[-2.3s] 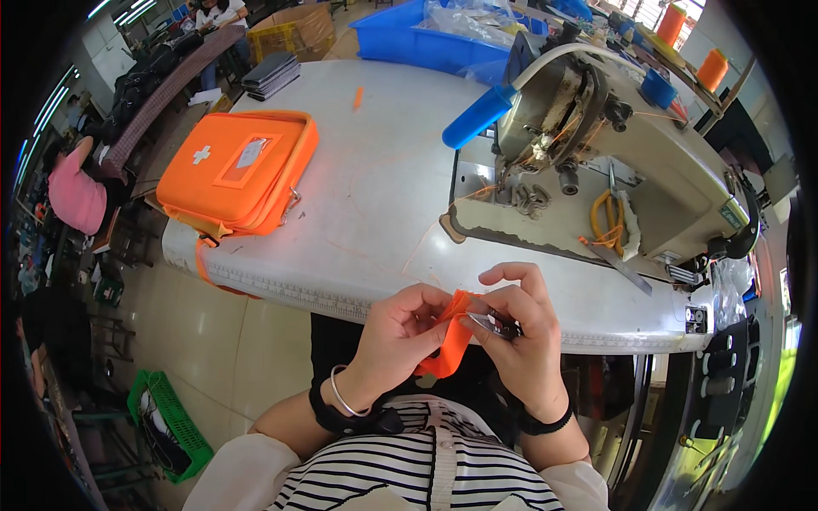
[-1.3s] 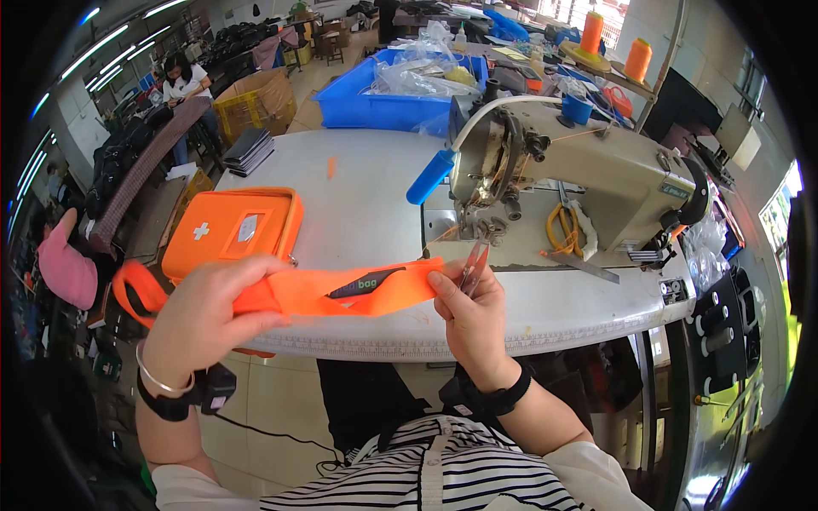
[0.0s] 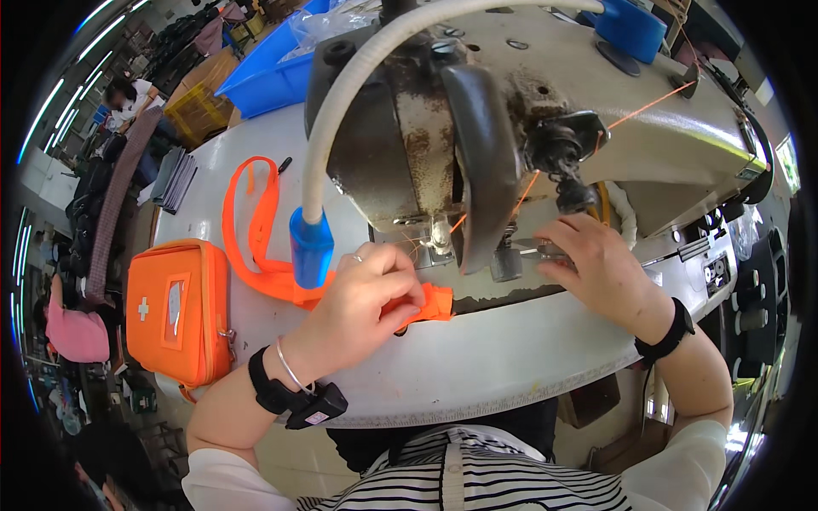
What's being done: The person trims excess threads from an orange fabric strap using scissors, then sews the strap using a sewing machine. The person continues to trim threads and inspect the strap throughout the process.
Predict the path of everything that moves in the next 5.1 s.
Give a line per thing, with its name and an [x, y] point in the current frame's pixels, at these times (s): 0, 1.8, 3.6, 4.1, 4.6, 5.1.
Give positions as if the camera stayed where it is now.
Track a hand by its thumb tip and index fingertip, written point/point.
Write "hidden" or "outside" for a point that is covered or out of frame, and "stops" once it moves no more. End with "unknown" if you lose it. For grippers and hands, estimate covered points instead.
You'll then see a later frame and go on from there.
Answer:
orange fabric strap: [271, 278] [271, 287] [254, 277] [276, 286] stops
left hand: [411, 312]/[412, 300] [388, 261]/[390, 247] [391, 310]/[408, 296] [410, 303]/[423, 290] [417, 297]/[417, 262] [401, 304]/[423, 297]
right hand: [546, 273]/[548, 244] [512, 282]/[473, 281] [516, 304]/[514, 303] [458, 296]/[451, 274] [478, 318]/[476, 306] [479, 324]/[454, 292]

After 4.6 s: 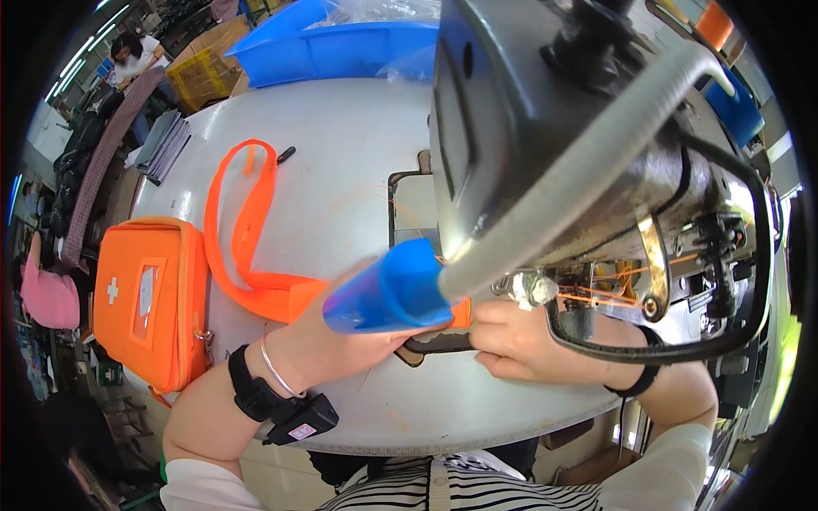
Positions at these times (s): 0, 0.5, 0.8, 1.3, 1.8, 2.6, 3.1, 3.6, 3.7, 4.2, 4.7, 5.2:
orange fabric strap: [275, 294] [269, 293] [257, 290] [262, 291] [279, 279] [282, 262] [282, 263] [279, 263] [279, 262] [267, 265] [279, 260] [276, 260]
left hand: [437, 325]/[443, 286] [415, 329]/[443, 324] [407, 326]/[437, 320] [413, 330]/[440, 323] [436, 305]/[460, 294] [427, 288]/[458, 283] [438, 289]/[455, 287] [423, 277]/[454, 284] [424, 280]/[456, 285] [431, 292]/[435, 272] [431, 289]/[445, 278] [429, 296]/[444, 282]
right hand: [495, 351]/[495, 338] [497, 358]/[475, 322] [506, 353]/[472, 334] [506, 361]/[485, 343] [520, 314]/[484, 285] [527, 296]/[516, 285] [521, 298]/[475, 274] [517, 298]/[470, 272] [517, 298]/[470, 270] [604, 328]/[594, 293] [669, 322]/[687, 297] [671, 321]/[698, 297]

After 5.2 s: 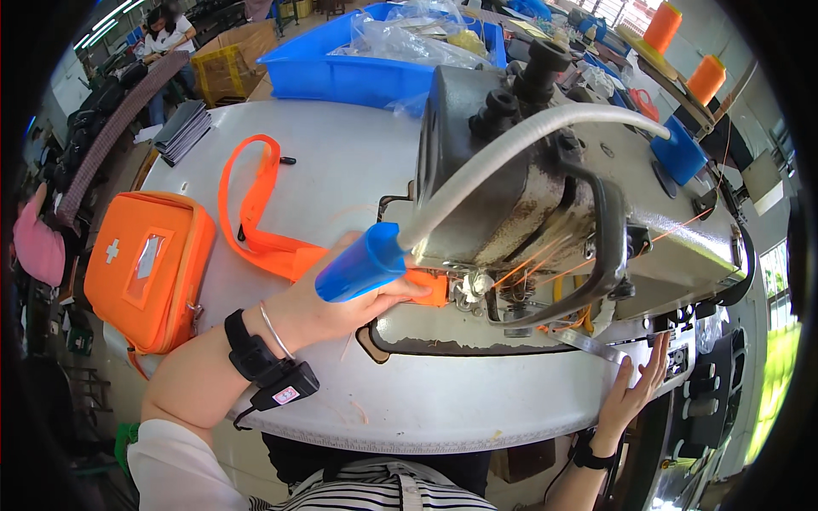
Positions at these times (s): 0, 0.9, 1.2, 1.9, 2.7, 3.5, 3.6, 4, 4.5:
left hand: [403, 307]/[417, 296] [407, 303]/[428, 295] [412, 303]/[419, 294] [398, 293]/[428, 287] [388, 291]/[419, 286] [383, 281]/[425, 280] [387, 277]/[426, 277] [392, 282]/[424, 271] [414, 267]/[413, 257]
right hand: [630, 356]/[660, 335] [484, 335]/[453, 299] [485, 326]/[452, 293] [490, 318]/[446, 282] [596, 355]/[605, 322] [636, 359]/[652, 338] [637, 358]/[652, 337] [643, 360]/[665, 338] [751, 242]/[751, 235]

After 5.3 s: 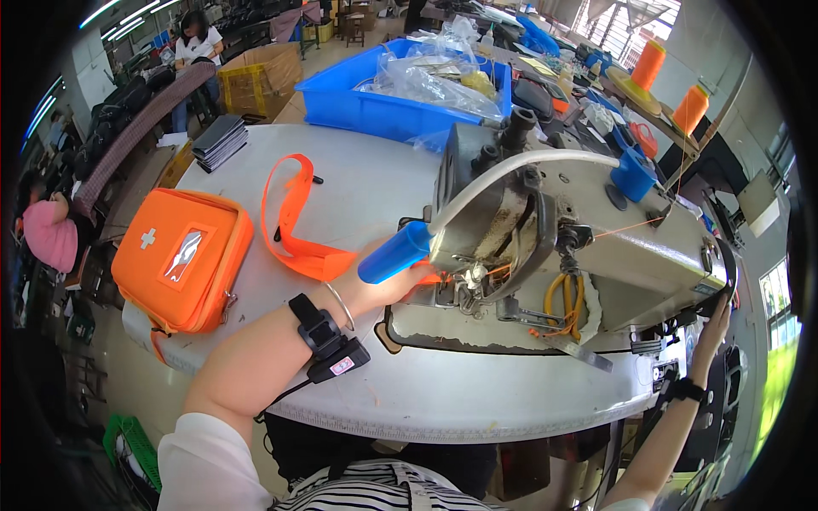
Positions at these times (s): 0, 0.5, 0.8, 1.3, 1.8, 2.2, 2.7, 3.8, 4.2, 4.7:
orange fabric strap: [307, 257] [314, 182] [274, 248] [268, 270] [270, 297] [270, 305] [296, 311] [302, 297] [312, 298] [315, 300]
small metal thread snips: [542, 321] [507, 330] [484, 335] [441, 344] [325, 377] [336, 350] [376, 348] [365, 383] [369, 376] [531, 347]
left hand: [429, 267]/[424, 254] [299, 193]/[290, 186] [311, 278]/[301, 268] [309, 327]/[309, 317] [285, 350]/[285, 341] [292, 361]/[287, 354] [308, 364]/[307, 360] [333, 370]/[335, 366] [338, 377]/[340, 373] [237, 494]/[235, 487]

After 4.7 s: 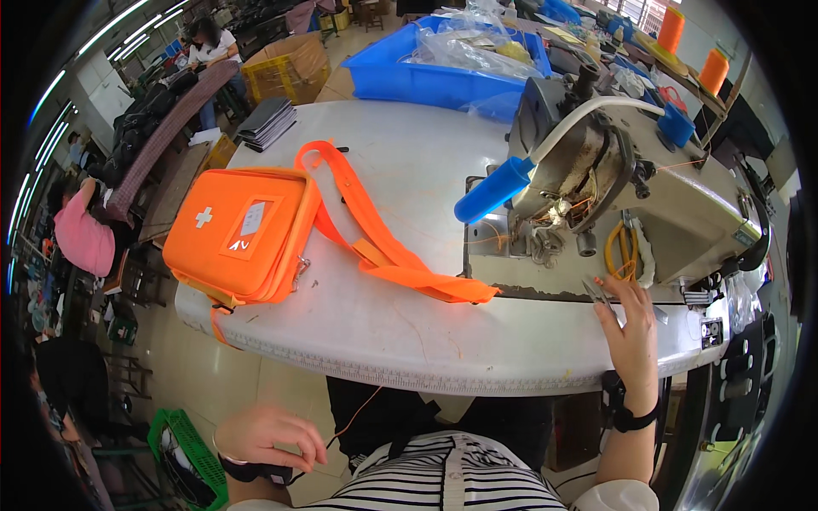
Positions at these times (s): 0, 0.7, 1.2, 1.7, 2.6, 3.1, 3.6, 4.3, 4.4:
orange fabric strap: [394, 259] [399, 259] [442, 277] [448, 284] [414, 298] [444, 307] [433, 305] [424, 359] [424, 356]
small metal thread snips: [599, 296] [620, 303] stops
left hand: [311, 470]/[309, 463] [428, 326]/[420, 276] [464, 303]/[467, 241] [456, 279]/[460, 227] [439, 280]/[440, 254] [444, 283]/[435, 272] [442, 284]/[431, 275] [431, 280]/[439, 273] [426, 277]/[438, 270]
right hand: [601, 301]/[610, 283] [482, 314]/[471, 297] [505, 263]/[523, 187] [501, 243]/[518, 219] [487, 265]/[484, 263] [489, 287]/[484, 274] [491, 277]/[478, 272] [497, 281]/[486, 284] [497, 281]/[486, 284]

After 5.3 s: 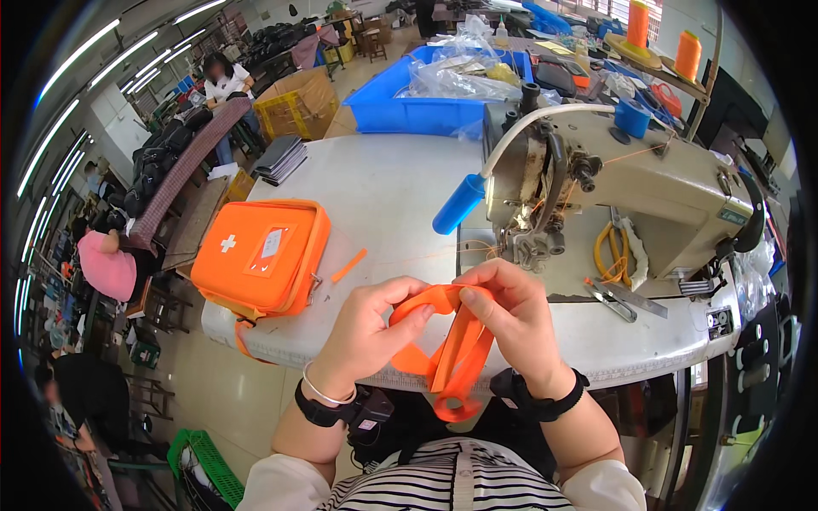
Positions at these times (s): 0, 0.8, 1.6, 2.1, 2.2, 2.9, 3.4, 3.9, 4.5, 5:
orange fabric strap: [454, 345] [429, 349] [441, 350] [433, 352] [430, 349] [447, 330] [494, 302] [443, 366] [446, 373] [434, 360]
left hand: [431, 311]/[434, 299] [435, 312]/[435, 304] [428, 320]/[433, 319] [429, 317]/[438, 311] [426, 316]/[434, 309] [439, 315]/[432, 281] [423, 319]/[428, 298] [428, 333]/[437, 323] [441, 337]/[447, 332] [423, 324]/[431, 320]
right hand: [465, 292]/[463, 290] [463, 299]/[468, 292] [502, 321]/[514, 314] [466, 319]/[480, 306] [469, 310]/[482, 297] [480, 306]/[472, 303] [546, 372]/[531, 327] [453, 359]/[474, 328] [472, 322]/[464, 311] [458, 340]/[453, 327]

